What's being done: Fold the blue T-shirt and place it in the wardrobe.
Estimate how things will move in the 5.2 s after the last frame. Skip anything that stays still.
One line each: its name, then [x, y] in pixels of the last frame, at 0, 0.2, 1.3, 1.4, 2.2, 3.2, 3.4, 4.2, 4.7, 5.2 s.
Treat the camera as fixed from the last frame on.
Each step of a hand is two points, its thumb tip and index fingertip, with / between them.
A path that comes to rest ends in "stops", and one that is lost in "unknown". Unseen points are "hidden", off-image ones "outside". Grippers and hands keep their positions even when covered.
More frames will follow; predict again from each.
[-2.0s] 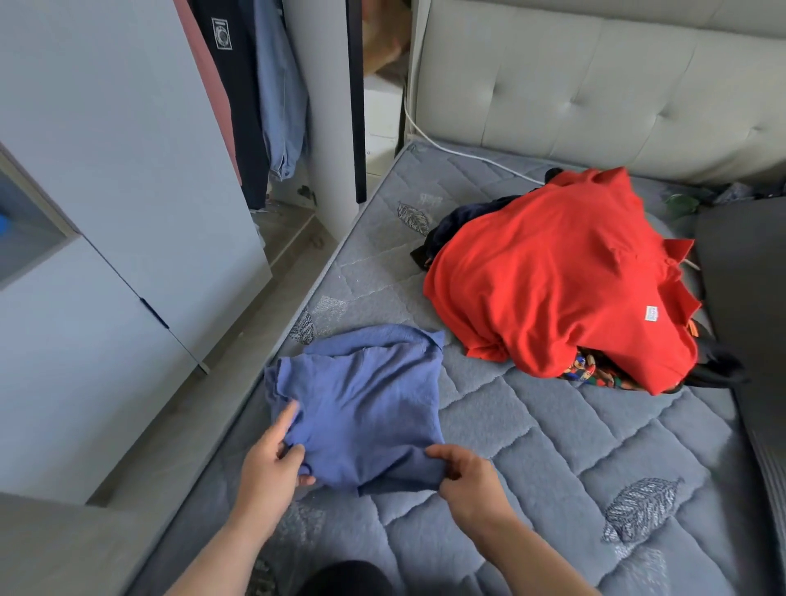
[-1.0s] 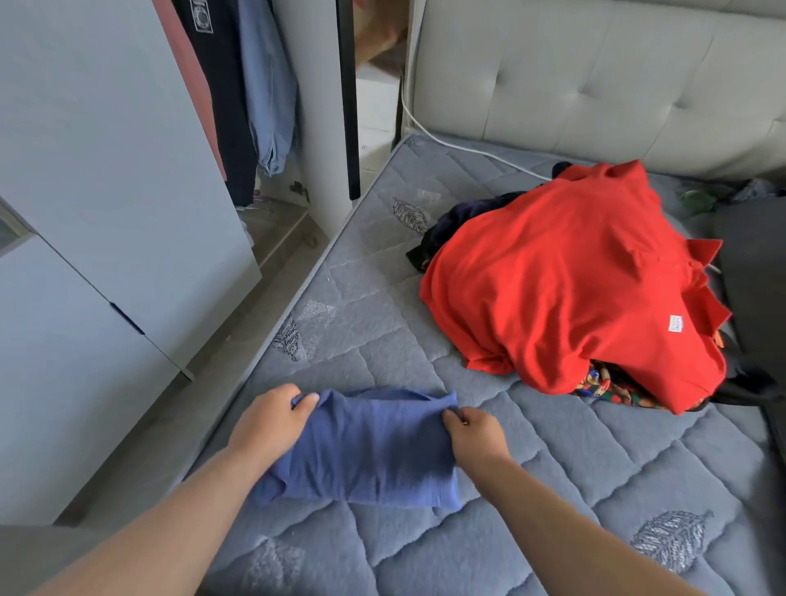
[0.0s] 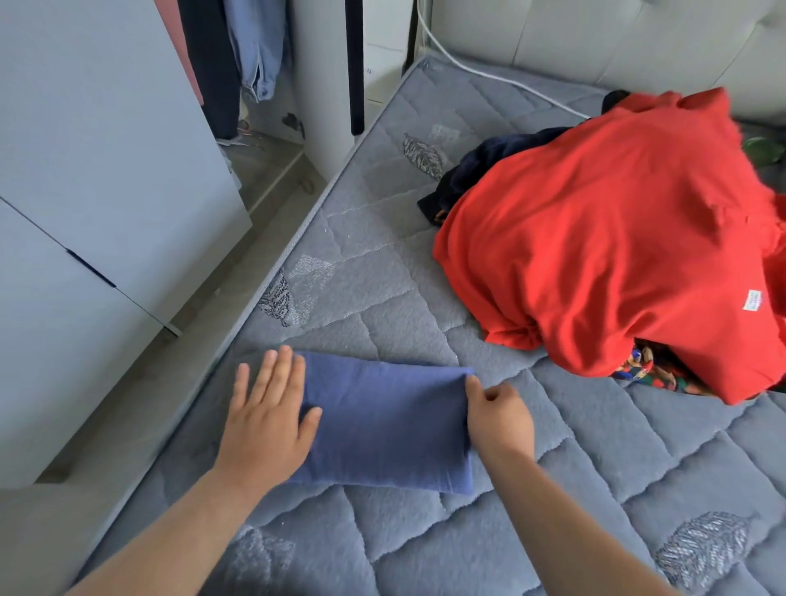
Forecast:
blue T-shirt: [362, 421] [373, 429] [432, 330] [457, 311] [433, 492] [444, 439] [440, 443] [410, 415] [284, 150] outside
left hand: [314, 412]/[295, 369] [375, 440]/[364, 389] [431, 286]/[444, 266] [431, 279]/[439, 264] [394, 499]/[389, 508] [420, 450]/[424, 410] [417, 453]/[405, 410] [399, 406]/[403, 404] [245, 110]/[263, 125] outside
right hand: [473, 378]/[477, 407] [429, 411]/[446, 426] [487, 328]/[481, 320] [507, 321]/[499, 299] [459, 519]/[447, 507] [461, 446]/[472, 406] [455, 446]/[474, 401] [443, 394]/[436, 380] [352, 110]/[338, 99] outside

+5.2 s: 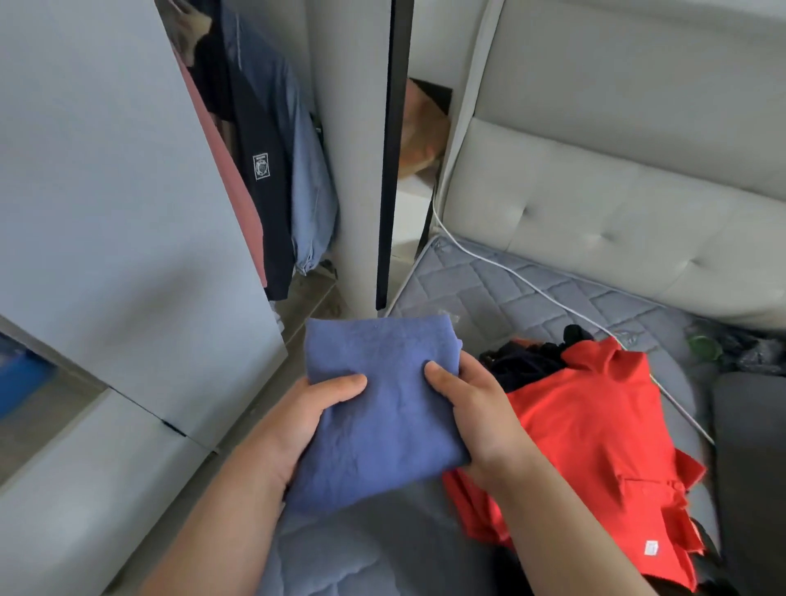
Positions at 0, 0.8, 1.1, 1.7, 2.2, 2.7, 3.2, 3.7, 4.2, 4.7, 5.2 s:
blue T-shirt: [381, 409] outside outside outside outside outside outside outside outside outside outside
left hand: [365, 385]/[374, 376] outside outside outside outside outside outside outside outside outside outside
right hand: [423, 367]/[410, 358] outside outside outside outside outside outside outside outside outside outside

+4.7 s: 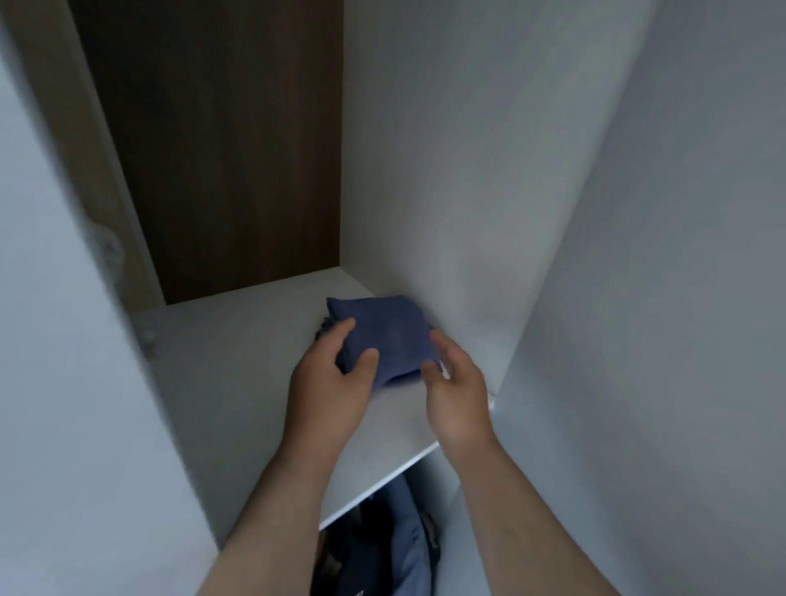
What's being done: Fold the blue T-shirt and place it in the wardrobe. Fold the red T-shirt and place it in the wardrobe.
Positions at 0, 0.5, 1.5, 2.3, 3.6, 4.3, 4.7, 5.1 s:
left hand: [368, 351]/[352, 318] outside unknown
right hand: [425, 365]/[422, 331] outside unknown

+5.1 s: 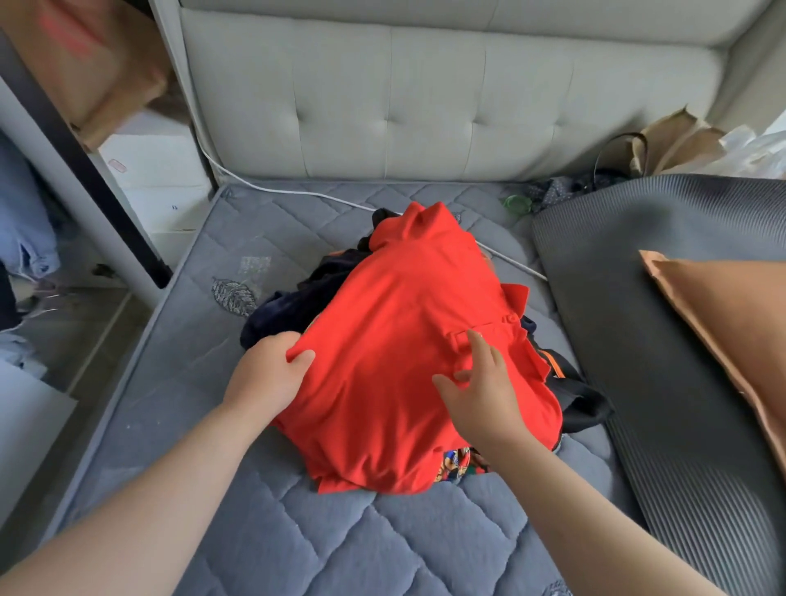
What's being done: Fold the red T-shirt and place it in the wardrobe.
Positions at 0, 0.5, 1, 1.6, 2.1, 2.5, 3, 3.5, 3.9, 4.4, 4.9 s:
red polo T-shirt: [405, 354] [398, 376] [360, 455] [357, 490] [345, 498] [306, 574] hidden outside [373, 554] outside outside
left hand: [308, 349]/[302, 355] [288, 498]/[273, 526] [317, 403]/[301, 336] [336, 415]/[336, 422] [265, 431]/[284, 435] outside unknown
right hand: [434, 376]/[462, 331] [429, 398]/[455, 341] [414, 567]/[388, 541] [467, 456]/[464, 445] [478, 455]/[480, 472] [512, 541]/outside unknown

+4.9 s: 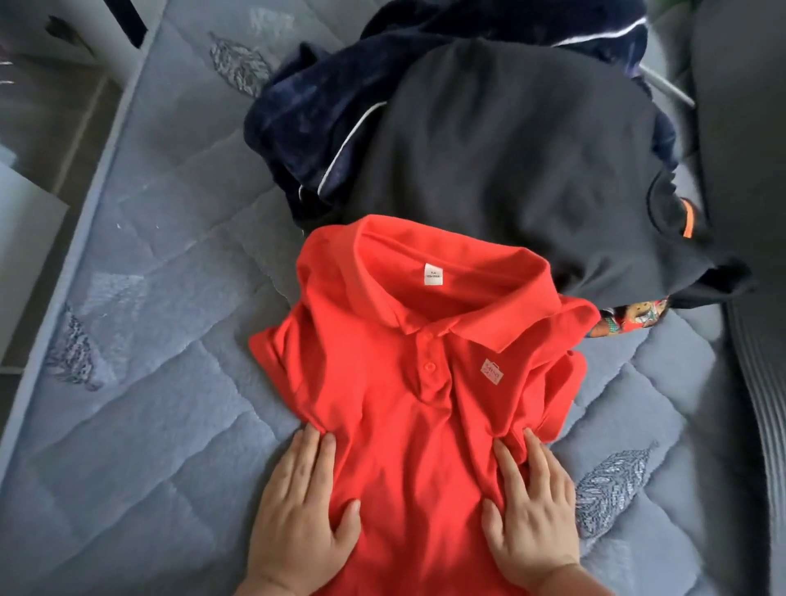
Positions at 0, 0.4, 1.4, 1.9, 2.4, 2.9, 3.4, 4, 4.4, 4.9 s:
red polo T-shirt: [415, 467] [410, 459] [434, 587] [424, 588] outside outside [395, 566] [380, 552] [406, 537] [415, 558]
left hand: [350, 503]/[321, 442] [354, 487]/[323, 438] outside unknown
right hand: [483, 502]/[500, 440] [482, 501]/[497, 438] outside outside outside outside [544, 455]/[526, 447] [625, 490]/[617, 508] [610, 487]/[598, 484] [619, 503]/[623, 476]

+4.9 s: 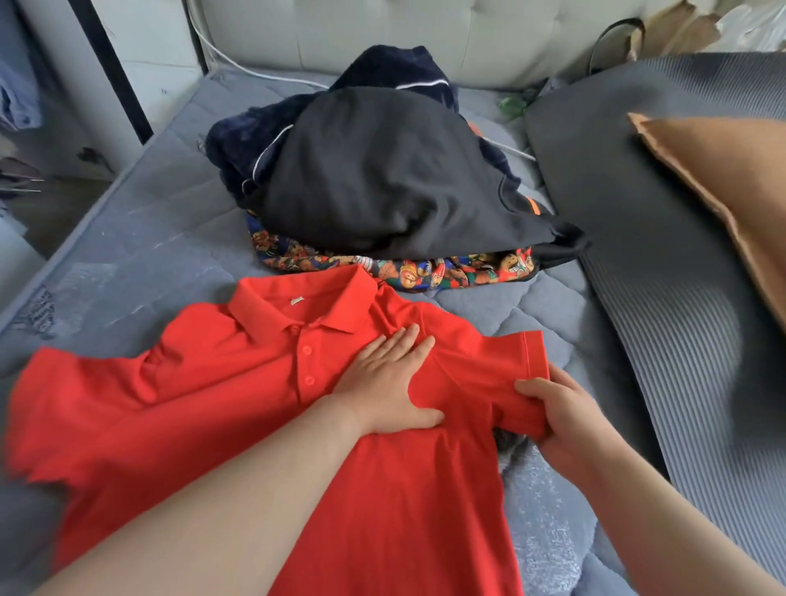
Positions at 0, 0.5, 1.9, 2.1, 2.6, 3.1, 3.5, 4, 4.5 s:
red polo T-shirt: [338, 492] [308, 479] [309, 485] [283, 476] [242, 463] [220, 466] [227, 463] [274, 473] [261, 480]
left hand: [443, 405]/[433, 332] [406, 332]/[392, 344] [350, 357]/[340, 337] [84, 433]/[68, 451] [96, 472]/[82, 484] [70, 423]/[84, 454] [100, 457]/[87, 469] [87, 530]/[115, 506] [75, 452]/[83, 456]
right hand: [509, 390]/[504, 362] [416, 464]/[432, 430] [408, 448]/[418, 402] [374, 428]/[389, 391] [155, 375]/[158, 357] [116, 342]/[117, 336] [74, 336]/[65, 333] [195, 321]/[205, 343] [171, 309]/[162, 307]

